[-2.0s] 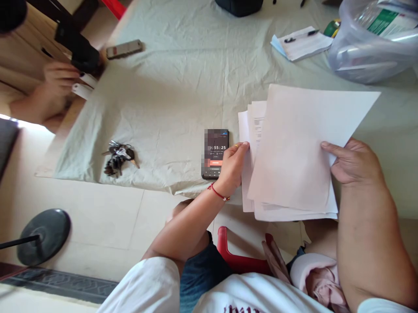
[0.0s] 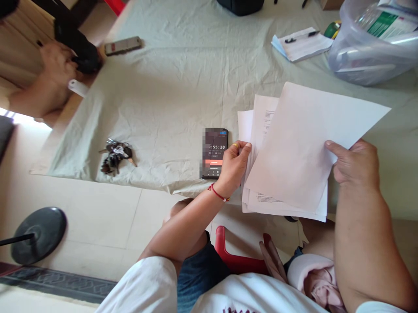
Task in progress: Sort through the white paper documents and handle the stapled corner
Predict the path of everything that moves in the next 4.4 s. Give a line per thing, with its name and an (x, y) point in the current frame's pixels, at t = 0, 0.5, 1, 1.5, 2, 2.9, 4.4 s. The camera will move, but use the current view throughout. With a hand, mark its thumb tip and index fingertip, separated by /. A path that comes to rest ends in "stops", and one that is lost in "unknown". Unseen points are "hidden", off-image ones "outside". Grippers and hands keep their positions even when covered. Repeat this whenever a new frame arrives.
stack of white paper documents: (294, 150) (295, 148) (299, 148) (298, 148) (303, 146) (307, 146) (307, 146)
left hand: (250, 144)/(248, 151) (245, 146)/(247, 149) (251, 145)/(245, 150) (251, 145)/(244, 150) (248, 146)/(244, 149) (247, 146)/(243, 149) (249, 155)/(244, 145)
right hand: (323, 143)/(331, 133) (327, 142)/(336, 131) (334, 141)/(340, 131) (332, 142)/(342, 133) (333, 141)/(347, 138) (335, 139)/(343, 134) (337, 138)/(345, 130)

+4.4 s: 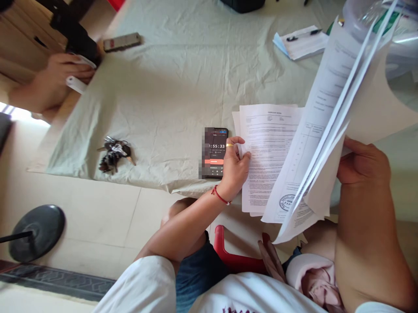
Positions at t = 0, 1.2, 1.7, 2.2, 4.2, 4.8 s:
stack of white paper documents: (307, 146) (308, 146) (306, 147) (298, 145) (304, 151) (308, 151)
left hand: (249, 154)/(244, 145) (254, 156)/(246, 142) (250, 154)/(256, 153) (254, 144)/(249, 159) (249, 148)/(244, 149) (250, 151)/(245, 148)
right hand: (337, 138)/(345, 130) (338, 138)/(346, 131) (333, 140)/(347, 137) (326, 142)/(341, 142) (342, 138)/(349, 137) (342, 138)/(353, 134)

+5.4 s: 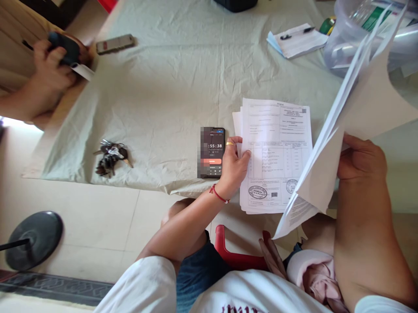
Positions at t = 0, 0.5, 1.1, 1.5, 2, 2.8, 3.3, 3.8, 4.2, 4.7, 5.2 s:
stack of white paper documents: (304, 148) (305, 148) (305, 147) (305, 146) (300, 141) (294, 144) (291, 146) (293, 146) (296, 142) (301, 141) (303, 143)
right hand: (337, 134)/(347, 132) (334, 134)/(344, 129) (335, 133)/(341, 126) (334, 133)/(344, 126) (328, 136)/(343, 134) (321, 139)/(332, 132) (317, 140)/(326, 128) (322, 139)/(332, 127) (329, 138)/(341, 128) (333, 137)/(348, 128) (333, 137)/(349, 130)

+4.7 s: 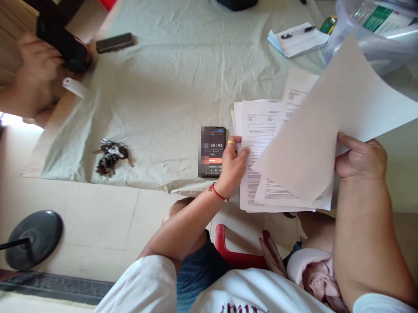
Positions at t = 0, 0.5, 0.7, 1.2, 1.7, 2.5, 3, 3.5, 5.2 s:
stack of white paper documents: (302, 141) (304, 143) (304, 143) (304, 143) (297, 142) (295, 148) (288, 145) (306, 142) (374, 56)
left hand: (250, 148)/(244, 143) (253, 147)/(250, 132) (249, 152)/(258, 153) (246, 152)/(258, 151) (249, 150)/(254, 147) (251, 139)/(248, 148) (246, 139)/(245, 143) (245, 141)/(237, 128) (278, 133)/(271, 111)
right hand: (334, 136)/(349, 127) (334, 136)/(350, 129) (334, 136)/(349, 129) (334, 137)/(349, 127) (327, 136)/(343, 134) (323, 136)/(331, 126) (320, 135)/(326, 129) (351, 127)/(352, 137) (365, 127)/(385, 107)

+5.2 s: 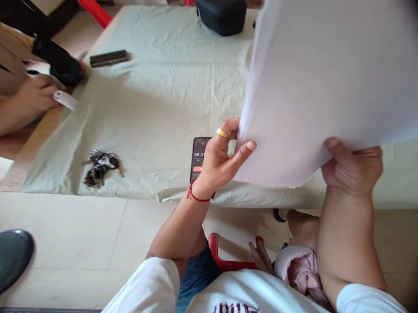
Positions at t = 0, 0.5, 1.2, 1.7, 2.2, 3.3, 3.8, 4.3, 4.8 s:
stack of white paper documents: (317, 91) (314, 102) (288, 161) (275, 180) (267, 182) (269, 189) (266, 188) stops
left hand: (254, 146)/(249, 127) (258, 166)/(250, 164) (265, 176)/(259, 185) (235, 151)/(234, 163) (239, 152)/(242, 158) (251, 158)/(254, 165) (250, 155)/(250, 168) (250, 154)/(252, 169) (250, 159)/(249, 169)
right hand: (323, 139)/(336, 124) (304, 153)/(308, 143) (314, 149)/(310, 150) (294, 168)/(290, 172) (294, 158)/(288, 155) (255, 157)/(246, 159) (251, 156)/(241, 154) (249, 156)/(245, 158) (259, 150)/(255, 153)

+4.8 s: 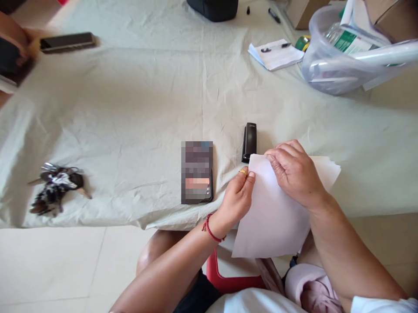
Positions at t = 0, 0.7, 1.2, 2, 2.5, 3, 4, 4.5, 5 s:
stack of white paper documents: (278, 207) (274, 206) (274, 208) (276, 195) (274, 194) (271, 194) (270, 198) (271, 204) (271, 207)
left hand: (256, 170)/(255, 182) (248, 165)/(249, 174) (247, 165)/(250, 173) (239, 160)/(237, 166) (236, 160)/(234, 165) (236, 159)/(233, 168) (238, 162)/(234, 176) (242, 162)/(237, 178) (245, 165)/(243, 178)
right hand: (268, 158)/(262, 162) (275, 154)/(266, 148) (270, 157)/(261, 154) (295, 151)/(291, 161) (291, 160)/(284, 160) (291, 151)/(286, 149) (305, 142)/(295, 138) (296, 150)/(286, 145) (281, 153)/(271, 152)

